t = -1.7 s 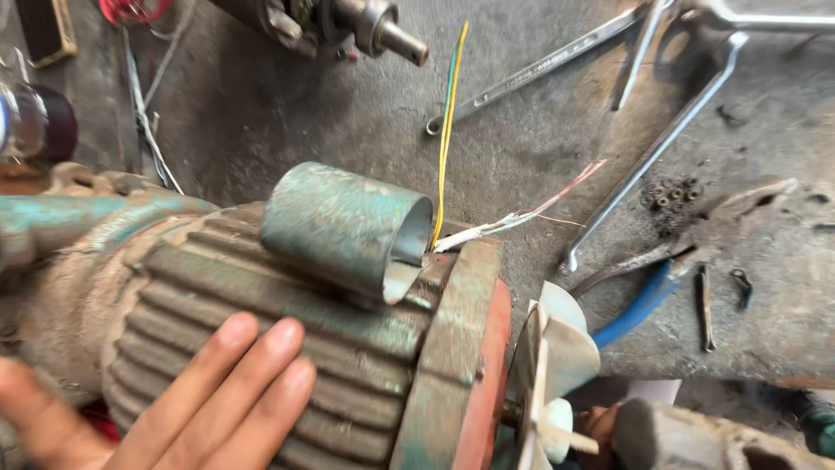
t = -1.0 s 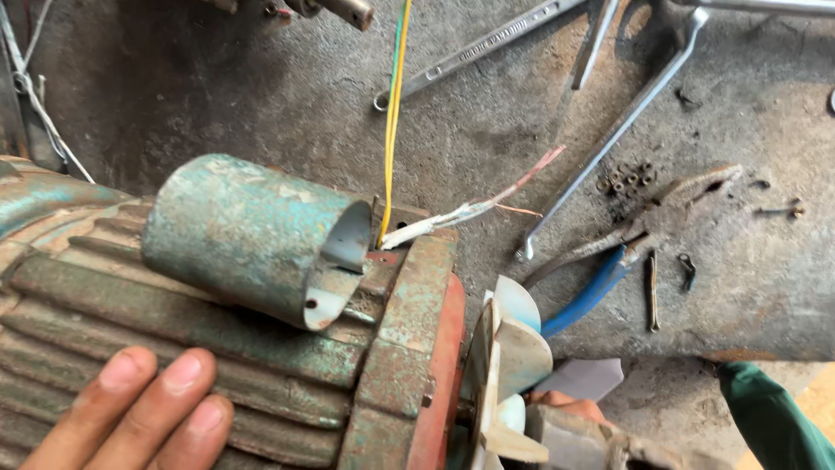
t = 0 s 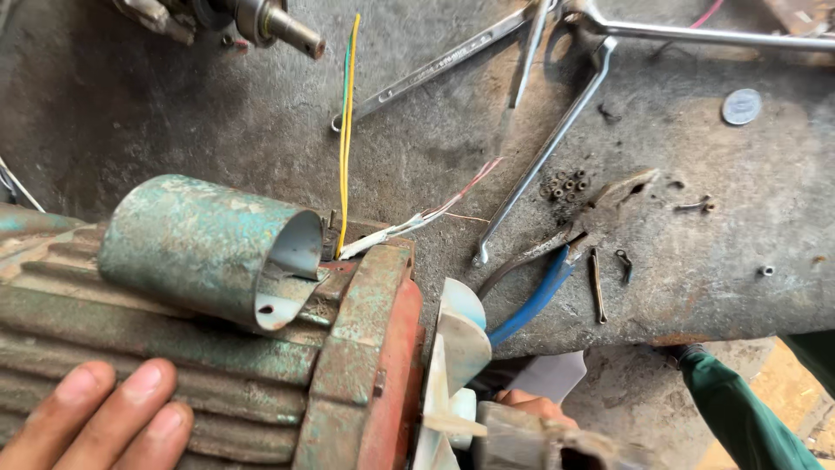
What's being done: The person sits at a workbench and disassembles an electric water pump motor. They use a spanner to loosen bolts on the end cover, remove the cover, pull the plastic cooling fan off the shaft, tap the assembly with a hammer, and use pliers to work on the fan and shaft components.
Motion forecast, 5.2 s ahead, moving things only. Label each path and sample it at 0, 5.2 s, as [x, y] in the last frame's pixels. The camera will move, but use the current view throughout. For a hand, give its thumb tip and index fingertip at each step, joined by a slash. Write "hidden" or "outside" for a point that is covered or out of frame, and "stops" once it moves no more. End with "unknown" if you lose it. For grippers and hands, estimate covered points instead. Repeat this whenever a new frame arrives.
black-handled hammer: [574, 448] outside
right hand: [550, 432]/[520, 396] [605, 466]/[577, 446]

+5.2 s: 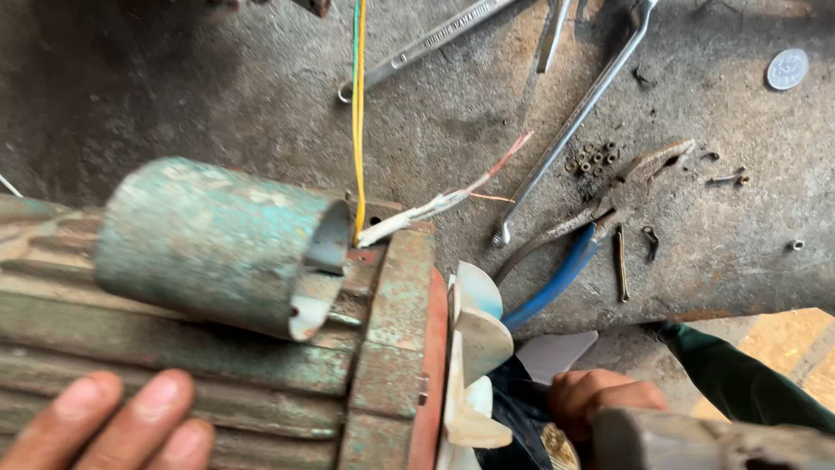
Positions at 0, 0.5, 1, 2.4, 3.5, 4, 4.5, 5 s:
black-handled hammer: [705, 446] [622, 438] outside outside stops
metal split pin: [622, 264] [622, 264] [622, 264] [621, 261] [491, 353] [484, 347] [483, 333] [483, 326]
right hand: [615, 436]/[586, 417] [607, 430]/[578, 398] outside [625, 306]/[646, 300] [513, 371]/[510, 353] [494, 360]/[474, 343] [488, 351]/[490, 326] [484, 359]/[480, 324]

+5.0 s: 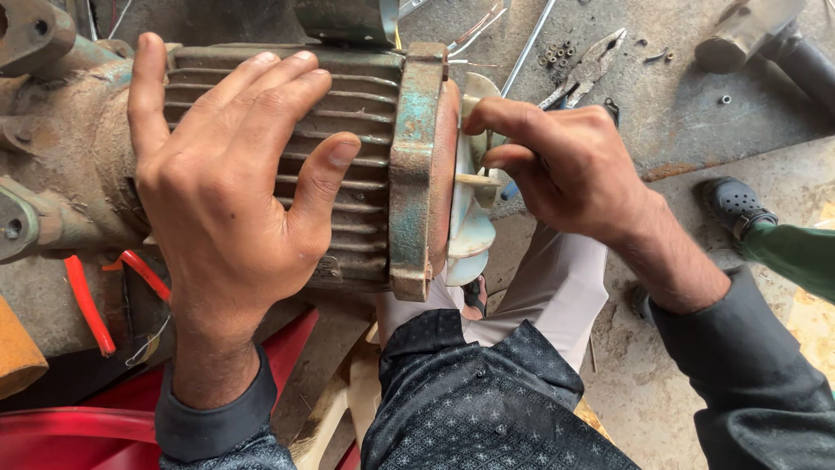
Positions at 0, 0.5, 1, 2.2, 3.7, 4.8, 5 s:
blue-handled pliers: [578, 81] [578, 81] [578, 81] [578, 81] [578, 81] [662, 135] [660, 176]
left hand: [355, 124]/[320, 80] [346, 134]/[314, 91] [335, 134]/[310, 94] [336, 141]/[311, 99] [336, 127]/[317, 86] [318, 142]/[311, 98] [316, 143]/[307, 98]
right hand: [488, 159]/[482, 126] [493, 159]/[505, 140] [481, 147]/[494, 139] [477, 173]/[502, 174] [583, 122]/[585, 82] [686, 177]/[667, 123] [655, 209]/[628, 177]

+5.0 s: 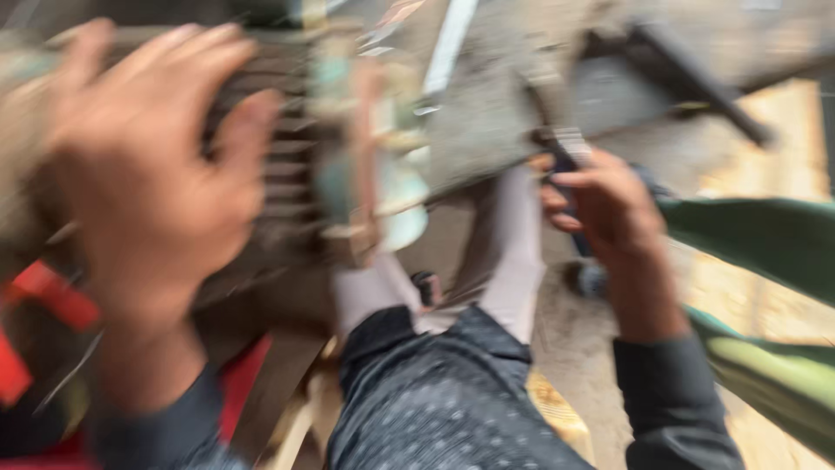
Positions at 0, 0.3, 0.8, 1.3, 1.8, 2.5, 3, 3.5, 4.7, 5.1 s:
blue-handled pliers: [564, 146] [588, 109] [595, 7] [601, 89] [638, 41] [590, 68] [596, 49] [499, 137] [484, 156] [511, 212]
left hand: [240, 120]/[227, 79] [283, 86]/[253, 43] [264, 103]/[227, 59] [274, 95]/[232, 52] [267, 98]/[232, 54] [266, 97]/[233, 54] [265, 99]/[233, 56] [261, 100]/[235, 59] [254, 103]/[235, 69] [402, 207]/[335, 105]
right hand: [563, 174]/[539, 151] [573, 140]/[585, 86] [546, 72]/[553, 48] [564, 133]/[551, 100] [598, 94]/[598, 51] [585, 99]/[581, 53] [575, 96]/[568, 64] [576, 122]/[547, 110] [531, 135]/[510, 133] [508, 235]/[512, 203]

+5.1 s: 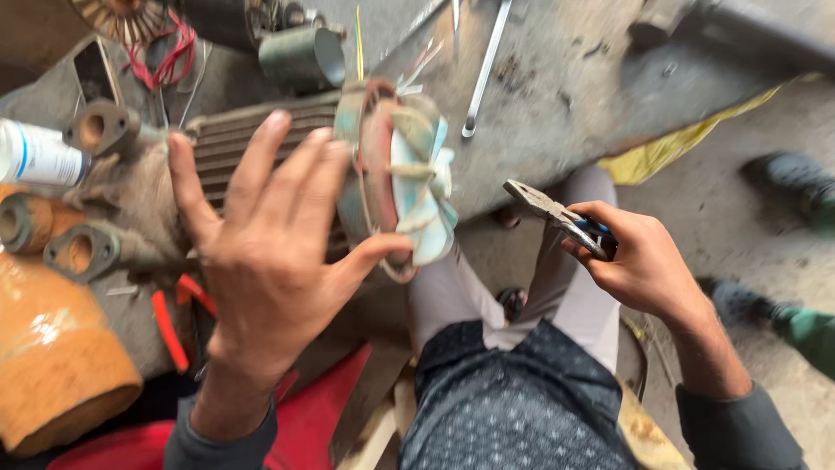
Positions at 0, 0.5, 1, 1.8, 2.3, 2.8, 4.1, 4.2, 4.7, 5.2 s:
blue-handled pliers: [568, 222] [547, 225] [565, 176] [593, 74] [593, 74] [593, 74] [595, 65] [592, 61] [594, 127] [538, 190]
white plastic cooling fan: [423, 176] [423, 178] [427, 182] [431, 216] [427, 175] [428, 227] [434, 168] [435, 169] [428, 190] [426, 189]
left hand: [411, 225]/[347, 145] [420, 161]/[375, 111] [471, 159]/[427, 116] [424, 182]/[434, 102] [443, 102]/[417, 94] [410, 195]/[408, 176] [437, 60]/[405, 37] [465, 54]/[415, 35] [435, 165]/[415, 135] [436, 154]/[414, 140]
right hand: [568, 246]/[570, 212] [531, 253]/[541, 213] [530, 204]/[560, 145] [414, 174]/[409, 158] [457, 202]/[459, 181] [463, 196]/[471, 184] [561, 111]/[598, 65] [567, 103]/[595, 69] [636, 129]/[617, 154] [573, 253]/[604, 234]

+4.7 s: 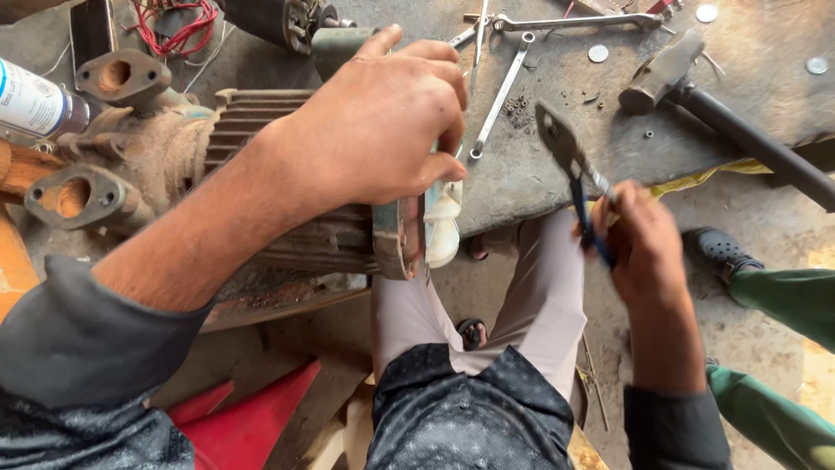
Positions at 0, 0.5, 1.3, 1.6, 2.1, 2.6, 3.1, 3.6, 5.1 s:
blue-handled pliers: [583, 176] [533, 221] [535, 207] [534, 207] [532, 212] [532, 218] [538, 203] [537, 206] [545, 205]
left hand: [455, 181]/[440, 151] [459, 171]/[439, 155] [461, 153]/[442, 149] [459, 152]/[442, 145] [457, 155]/[435, 151] [457, 151]/[433, 154] [456, 142]/[449, 131] [456, 139]/[440, 141] [463, 146]/[440, 147]
right hand: [619, 183]/[600, 202] [558, 282]/[588, 268] [591, 232]/[589, 196] [595, 241]/[582, 207] [586, 249]/[570, 183] [583, 249]/[575, 202] [586, 232]/[566, 180] stops

